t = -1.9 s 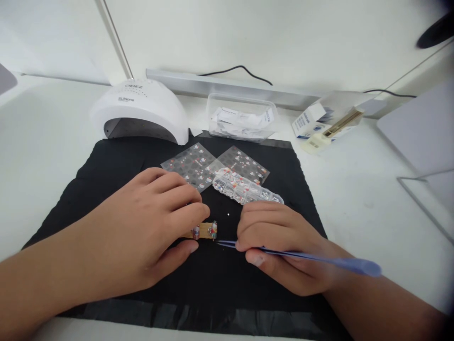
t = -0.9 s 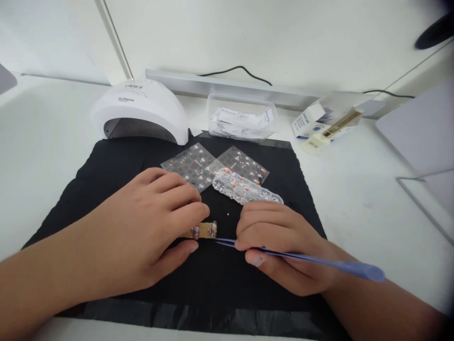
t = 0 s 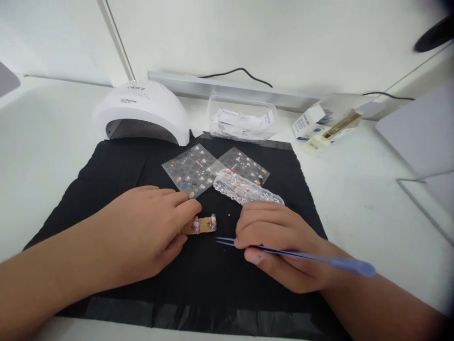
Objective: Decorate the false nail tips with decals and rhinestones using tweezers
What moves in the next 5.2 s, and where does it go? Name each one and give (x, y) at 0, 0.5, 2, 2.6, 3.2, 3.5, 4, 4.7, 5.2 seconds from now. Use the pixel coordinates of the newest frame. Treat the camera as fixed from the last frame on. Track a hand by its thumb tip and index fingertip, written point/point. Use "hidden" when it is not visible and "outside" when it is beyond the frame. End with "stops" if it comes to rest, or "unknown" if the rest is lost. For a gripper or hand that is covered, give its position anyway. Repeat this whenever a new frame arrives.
blue tweezers: (295, 254) (294, 250) (294, 244) (293, 243) (292, 243) (292, 243) (292, 243) (292, 243) (310, 240)
right hand: (245, 250)/(241, 257) (246, 248)/(240, 257) (247, 243)/(242, 253) (245, 242)/(243, 252) (246, 243)/(242, 252) (246, 242)/(242, 252) (246, 243)/(241, 253) (245, 243)/(240, 253) (263, 241)/(254, 253)

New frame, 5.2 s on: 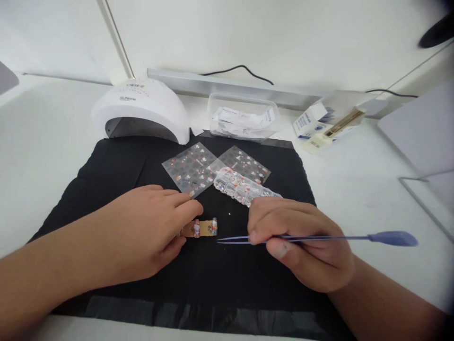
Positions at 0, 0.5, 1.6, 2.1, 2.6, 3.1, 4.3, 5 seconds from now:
blue tweezers: (312, 239) (317, 231) (317, 233) (319, 236) (320, 239) (321, 241) stops
cardboard strip with false nail tips: (187, 230) (187, 233) (194, 224) (194, 224) (193, 225) (193, 224) hidden hidden
left hand: (180, 230)/(186, 230) (183, 236)/(191, 231) (195, 249)/(212, 245) (193, 249)/(212, 247) (191, 250)/(212, 249) (192, 249)/(210, 248) (191, 245)/(209, 246) (192, 244)/(209, 243)
right hand: (264, 240)/(255, 253) (277, 234)/(257, 241) (266, 238)/(255, 245) (266, 240)/(255, 247) (267, 241)/(254, 249) (267, 245)/(255, 250) (273, 241)/(257, 249) (269, 242)/(257, 252)

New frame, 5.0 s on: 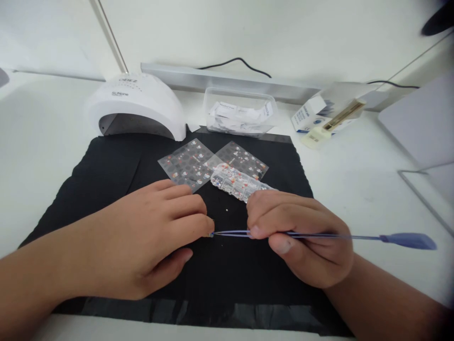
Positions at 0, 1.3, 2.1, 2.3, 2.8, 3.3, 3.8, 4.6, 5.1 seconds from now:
blue tweezers: (320, 237) (329, 201) (322, 196) (318, 194) (315, 194) (316, 194) (314, 194) (309, 207) (305, 208)
cardboard strip with false nail tips: hidden (190, 221) (192, 223) (193, 224) (189, 223) (188, 221) (187, 224) (186, 230) (185, 229)
left hand: (188, 241)/(206, 240) (187, 244)/(211, 243) (190, 245)/(214, 244) (190, 246)/(214, 244) (189, 244)/(212, 244) (186, 242)/(216, 238) (190, 241)/(213, 239) (177, 223)/(178, 232) (180, 224)/(186, 230)
right hand: (265, 238)/(252, 247) (303, 205)/(279, 209) (293, 196)/(274, 200) (288, 194)/(270, 199) (279, 196)/(267, 204) (278, 197)/(264, 204) (275, 198)/(262, 207) (263, 207)/(263, 221) (260, 204)/(258, 218)

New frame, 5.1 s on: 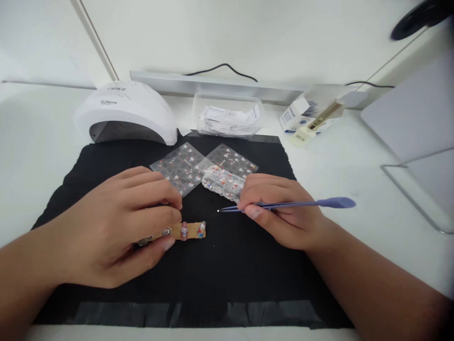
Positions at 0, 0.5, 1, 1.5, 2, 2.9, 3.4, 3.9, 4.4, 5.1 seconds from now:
blue tweezers: (286, 206) (284, 206) (283, 206) (284, 206) (285, 205) (287, 198) (280, 197) (267, 209) stops
cardboard strip with false nail tips: (175, 232) (174, 232) (173, 232) (173, 232) (174, 232) (174, 232) (178, 231) (191, 235) stops
tiny white rhinestone: (218, 210) (218, 210) (218, 210) (218, 210) (218, 210) (220, 208) (206, 221) hidden hidden hidden
left hand: (169, 227)/(175, 233) (168, 229)/(175, 233) (168, 230)/(179, 232) (169, 230)/(182, 232) (169, 231)/(180, 233) (170, 230)/(181, 233) (179, 225)/(188, 224) (186, 230)/(185, 233) (189, 225)/(187, 229) (189, 225)/(186, 231)
right hand: (245, 204)/(245, 218) (244, 206)/(244, 219) (243, 205)/(244, 220) (244, 204)/(244, 219) (245, 204)/(247, 219) (248, 197)/(247, 213) (263, 187)/(250, 203) (248, 198)/(235, 215) (247, 196)/(235, 213) (247, 195)/(236, 211)

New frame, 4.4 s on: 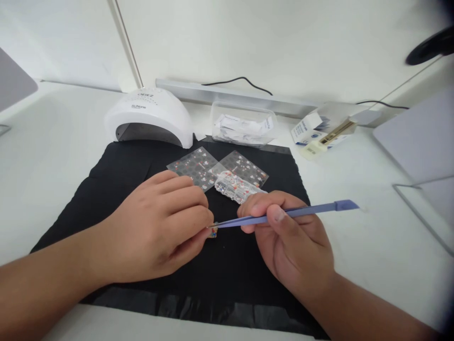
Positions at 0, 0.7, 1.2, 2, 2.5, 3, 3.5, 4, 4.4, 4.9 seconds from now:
blue tweezers: (283, 215) (284, 213) (283, 213) (283, 212) (291, 207) (258, 211) (254, 214) (254, 215) (254, 216) (267, 215)
cardboard strip with false nail tips: (211, 233) (211, 234) (212, 233) (212, 233) (188, 229) (187, 233) (186, 239) stops
left hand: (207, 223)/(205, 227) (207, 223)/(205, 229) (205, 224)/(205, 230) (206, 226)/(204, 231) (182, 215)/(190, 209) (168, 233)/(166, 237) (167, 237)/(165, 241) stops

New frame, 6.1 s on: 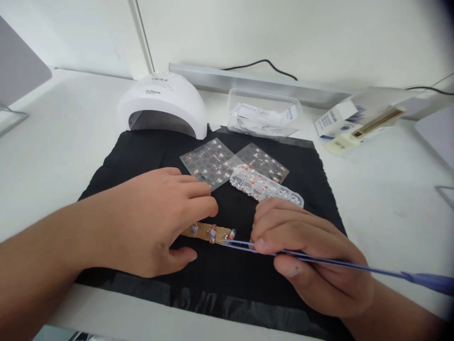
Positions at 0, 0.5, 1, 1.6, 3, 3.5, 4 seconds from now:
cardboard strip with false nail tips: (201, 231) (203, 236) (224, 235) (222, 234) (220, 234) (221, 235) (201, 231)
left hand: (190, 241)/(198, 228) (191, 244)/(203, 236) (194, 253)/(213, 250) (196, 252)/(199, 254) (197, 251)/(206, 252) (195, 244)/(222, 246) (194, 236)/(219, 225)

